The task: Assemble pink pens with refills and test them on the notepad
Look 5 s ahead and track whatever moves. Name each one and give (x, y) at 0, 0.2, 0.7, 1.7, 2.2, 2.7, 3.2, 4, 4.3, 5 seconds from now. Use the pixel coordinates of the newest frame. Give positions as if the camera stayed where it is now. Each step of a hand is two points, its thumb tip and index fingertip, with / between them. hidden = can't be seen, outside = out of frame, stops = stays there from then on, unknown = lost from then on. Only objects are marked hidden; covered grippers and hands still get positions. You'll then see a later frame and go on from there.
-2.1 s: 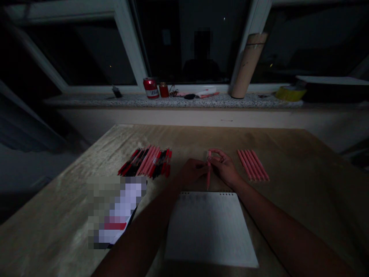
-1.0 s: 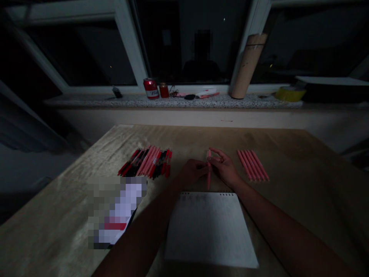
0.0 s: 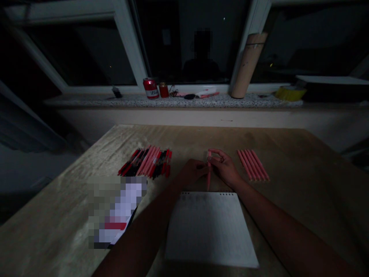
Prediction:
pink pen barrel: (209, 169) (209, 169) (209, 169) (209, 169) (209, 168) (209, 162) (207, 156) (204, 159) stops
left hand: (212, 168)/(206, 176) (212, 168)/(207, 175) (212, 168)/(207, 176) (211, 168)/(206, 176) (211, 167)/(207, 175) (207, 161)/(204, 170) (195, 153)/(196, 160) (197, 159)/(197, 161) (198, 161)/(194, 164) (197, 159)/(193, 167)
right hand: (210, 158)/(209, 152) (210, 159)/(208, 151) (210, 158)/(209, 152) (210, 158)/(208, 149) (210, 158)/(209, 149) (215, 154)/(218, 146) (216, 153)/(221, 152) (211, 162)/(208, 160) (210, 164)/(208, 162) (209, 165)/(205, 162)

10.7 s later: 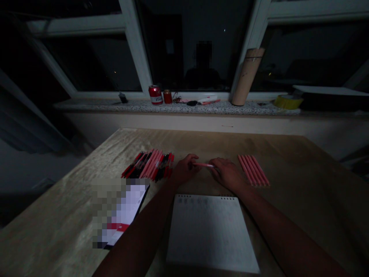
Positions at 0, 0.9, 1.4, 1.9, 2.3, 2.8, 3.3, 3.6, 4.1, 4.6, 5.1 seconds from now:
left hand: (200, 167)/(198, 160) (199, 164)/(197, 169) (199, 164)/(195, 171) (200, 167)/(198, 167) (199, 165)/(198, 169) (199, 165)/(197, 170) (199, 165)/(196, 170) (199, 164)/(195, 171) (199, 163)/(194, 172) (199, 163)/(194, 172) (201, 159)/(196, 169)

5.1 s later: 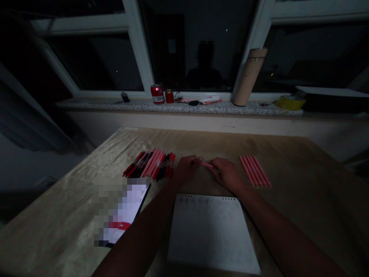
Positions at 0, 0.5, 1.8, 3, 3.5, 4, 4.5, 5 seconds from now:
pink pen barrel: (206, 165) (208, 159) (209, 158) (207, 151) (206, 147) (205, 144) (200, 142) (196, 150)
left hand: (202, 159)/(197, 169) (210, 161)/(208, 162) (210, 163)/(207, 162) (208, 156)/(206, 156) (207, 153)/(204, 152) (206, 151)/(203, 151) (201, 148)/(199, 148) (197, 156)/(194, 155)
right hand: (209, 168)/(210, 168) (210, 165)/(210, 166) (206, 167)/(207, 168) (205, 168)/(208, 170) (204, 169)/(206, 170) (206, 168)/(203, 165) (206, 168)/(203, 163) (206, 168)/(204, 163)

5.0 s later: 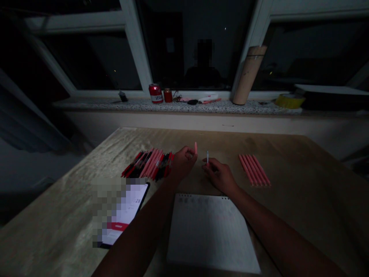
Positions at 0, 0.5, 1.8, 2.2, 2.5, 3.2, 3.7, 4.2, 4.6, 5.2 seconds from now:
pink pen barrel: (195, 149) (193, 156) hidden hidden hidden hidden hidden hidden hidden hidden
left hand: (196, 155)/(194, 155) (191, 161)/(191, 160) (207, 154)/(204, 152) (209, 154)/(206, 152) (204, 147)/(201, 147) (195, 154)/(195, 154) (195, 158)/(196, 158) (193, 160)/(195, 159) (194, 160)/(195, 160) (194, 158)/(195, 157)

